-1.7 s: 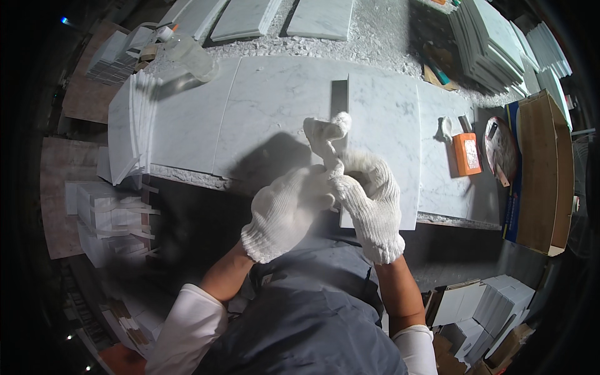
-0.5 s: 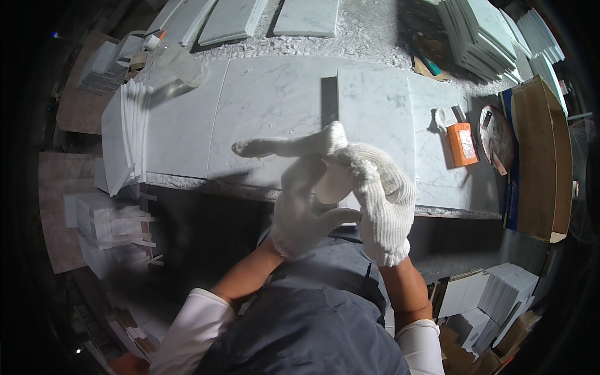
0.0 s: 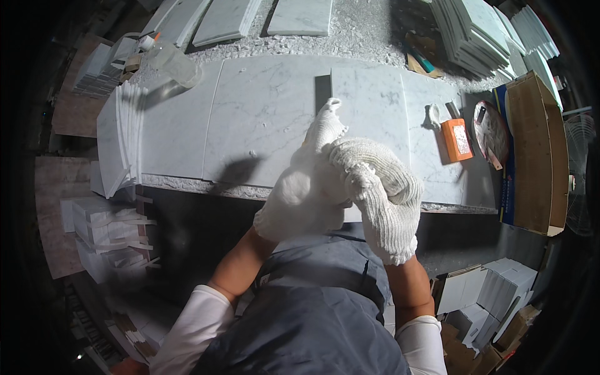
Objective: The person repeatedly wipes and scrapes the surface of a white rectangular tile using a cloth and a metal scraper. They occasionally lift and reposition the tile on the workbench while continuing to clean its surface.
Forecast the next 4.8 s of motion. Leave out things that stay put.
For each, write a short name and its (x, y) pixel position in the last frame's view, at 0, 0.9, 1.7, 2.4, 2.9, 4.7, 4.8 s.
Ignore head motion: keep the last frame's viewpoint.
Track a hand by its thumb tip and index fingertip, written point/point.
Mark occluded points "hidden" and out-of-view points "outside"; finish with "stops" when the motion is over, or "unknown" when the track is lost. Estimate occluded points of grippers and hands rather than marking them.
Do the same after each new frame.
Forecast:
loose white knit glove with yellow cuff: (325, 134) (326, 138) (317, 166) (373, 136) (338, 129) (339, 155) (339, 155)
small translucent squeeze bottle: (330, 185) hidden hidden (326, 164) (329, 167) (332, 201) (330, 199)
left hand: (348, 203)/(344, 171) (338, 189)/(348, 183) (353, 190)/(363, 170) (313, 171)/(334, 154) (341, 177)/(343, 146) (320, 203)/(339, 177) (318, 203)/(338, 178)
right hand: (353, 173)/(340, 155) (360, 167)/(342, 157) (374, 147)/(342, 148) (409, 141)/(396, 129) (345, 166)/(350, 147) (360, 179)/(347, 173) (357, 180)/(346, 174)

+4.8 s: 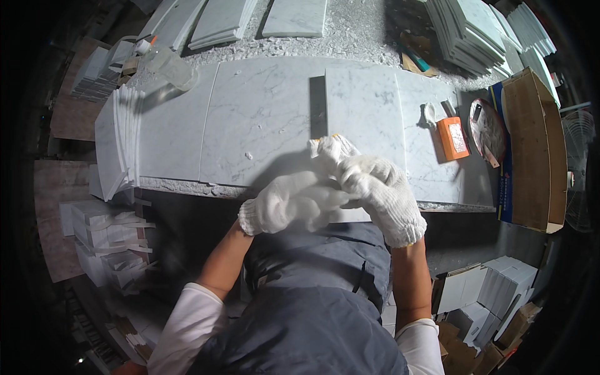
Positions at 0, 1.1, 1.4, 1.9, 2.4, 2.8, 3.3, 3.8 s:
loose white knit glove with yellow cuff: (333, 155) (316, 149) (265, 115) (257, 117) (257, 117) (254, 119) (259, 119) (267, 109)
small translucent squeeze bottle: (324, 199) (248, 131) (214, 146) (206, 159) (207, 161) (212, 165) (204, 163) (185, 173)
left hand: (312, 203)/(332, 178) (247, 139)/(253, 126) (214, 153)/(217, 138) (208, 165)/(207, 152) (212, 170)/(205, 157) (216, 175)/(210, 158) (207, 172)/(203, 155) (186, 182)/(187, 166)
right hand: (351, 180)/(340, 174) (332, 148)/(328, 127) (273, 115)/(268, 98) (288, 152)/(305, 145) (291, 140)/(293, 123) (257, 113)/(270, 94) (291, 109)/(301, 87) (229, 141)/(220, 132)

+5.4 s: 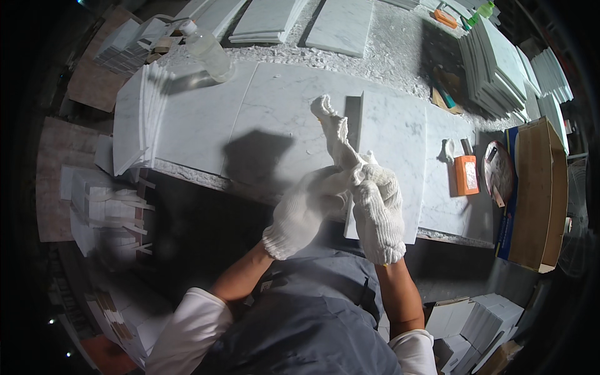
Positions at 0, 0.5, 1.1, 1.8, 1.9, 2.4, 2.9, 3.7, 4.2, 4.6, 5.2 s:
loose white knit glove with yellow cuff: (339, 139) (306, 158) (296, 200) (298, 201) (301, 208) (315, 222) (328, 221) (256, 190) (227, 183) (194, 97) (226, 116)
small translucent squeeze bottle: (330, 190) hidden hidden hidden hidden hidden hidden hidden hidden (221, 191) (208, 176)
left hand: (330, 197)/(333, 171) (324, 214)/(332, 194) (318, 206)/(309, 173) (323, 219)/(324, 203) (323, 220)/(327, 202) (355, 231)/(355, 204) (352, 236)/(360, 195) (273, 177)/(265, 159) (233, 167)/(219, 162) (237, 179)/(220, 175) (223, 176)/(212, 167)
right hand: (363, 181)/(358, 168) (343, 197)/(331, 178) (338, 221)/(327, 199) (353, 213)/(342, 193) (353, 217)/(342, 192) (356, 203)/(344, 187) (376, 195)/(359, 190) (263, 149)/(272, 155) (216, 144)/(221, 147) (190, 76)/(188, 87) (232, 81)/(242, 52)

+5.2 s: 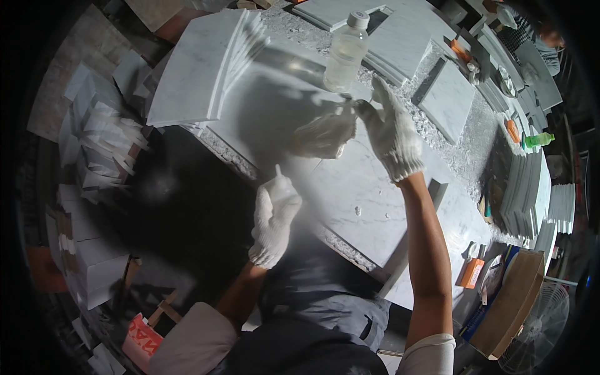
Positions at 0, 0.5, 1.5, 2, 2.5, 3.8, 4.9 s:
loose white knit glove with yellow cuff: (326, 134) (370, 142) stops
small translucent squeeze bottle: (282, 193) (291, 202) (387, 174) (406, 196) stops
flat metal scraper blade: (485, 297) (485, 297) (485, 297) (485, 297) (485, 297) (482, 295) (470, 291)
left hand: (298, 200)/(285, 181) (303, 211)/(291, 185) (390, 184)/(384, 163) (393, 233)/(398, 203) (393, 341)/(408, 325) (399, 316)/(409, 311) (405, 317)/(411, 311)
right hand: (360, 108)/(379, 82) (410, 173)/(418, 162) (429, 319)/(429, 310) (437, 314)/(438, 304) (483, 305)/(494, 305) (482, 296)/(484, 292) (472, 300)/(471, 292)

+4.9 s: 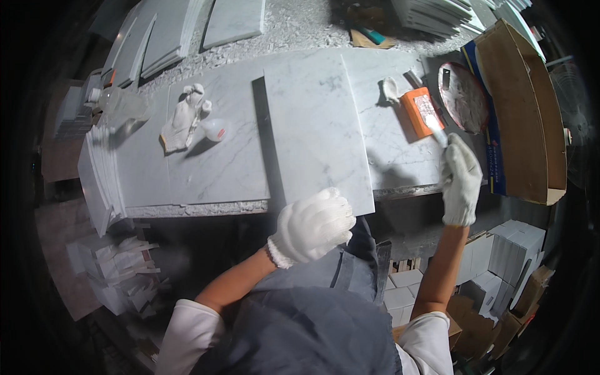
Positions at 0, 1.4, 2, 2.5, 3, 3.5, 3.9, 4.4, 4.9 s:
small translucent squeeze bottle: (214, 130) (215, 130) (244, 154) (252, 154) (252, 153) (253, 152) (255, 151) (262, 153) (288, 155)
flat metal scraper blade: (439, 136) hidden (352, 173) (339, 165) (338, 167) (335, 165) (332, 155) (350, 174) (354, 171)
left hand: (348, 231)/(350, 220) (231, 138)/(203, 128) (264, 156)/(247, 142) (270, 156)/(255, 145) (269, 157)/(250, 142) (268, 157)/(251, 142) (270, 156)/(256, 145) (274, 156)/(260, 139) (275, 163)/(286, 143)
right hand: (451, 145)/(448, 136) (363, 213)/(359, 205) (360, 196)/(362, 168) (350, 185)/(347, 165) (351, 192)/(344, 171) (348, 189)/(342, 168) (344, 183)/(338, 160) (359, 203)/(355, 178) (358, 198)/(360, 175)

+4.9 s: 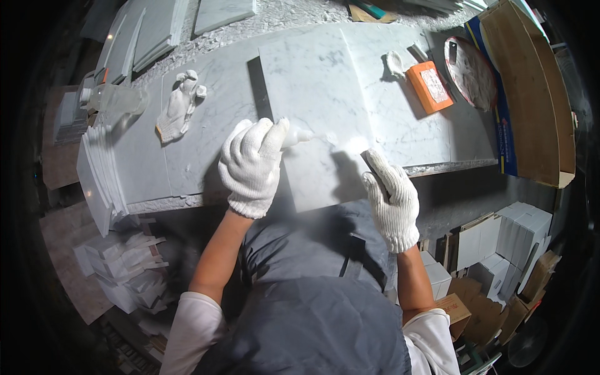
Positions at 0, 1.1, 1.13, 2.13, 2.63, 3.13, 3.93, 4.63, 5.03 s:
small translucent squeeze bottle: (289, 135) (299, 135) (299, 135) (300, 134) (299, 134) (237, 129) (202, 118) stops
flat metal scraper blade: (361, 150) (364, 149) (364, 149) (364, 149) (365, 149) (374, 147) (406, 149) (426, 147) (432, 151)
left hand: (276, 145)/(286, 123) (280, 143)/(294, 124) (280, 143)/(294, 124) (276, 145)/(294, 125) (281, 146)/(295, 125) (248, 131)/(228, 116) (209, 133)/(181, 124) (251, 136)/(249, 116) (261, 144)/(261, 130)
right hand: (366, 179)/(368, 154) (366, 175)/(369, 148) (365, 175)/(369, 149) (366, 175)/(369, 148) (366, 175)/(370, 147) (380, 178)/(382, 152) (405, 174)/(415, 149) (410, 171)/(414, 155) (412, 173)/(414, 159)

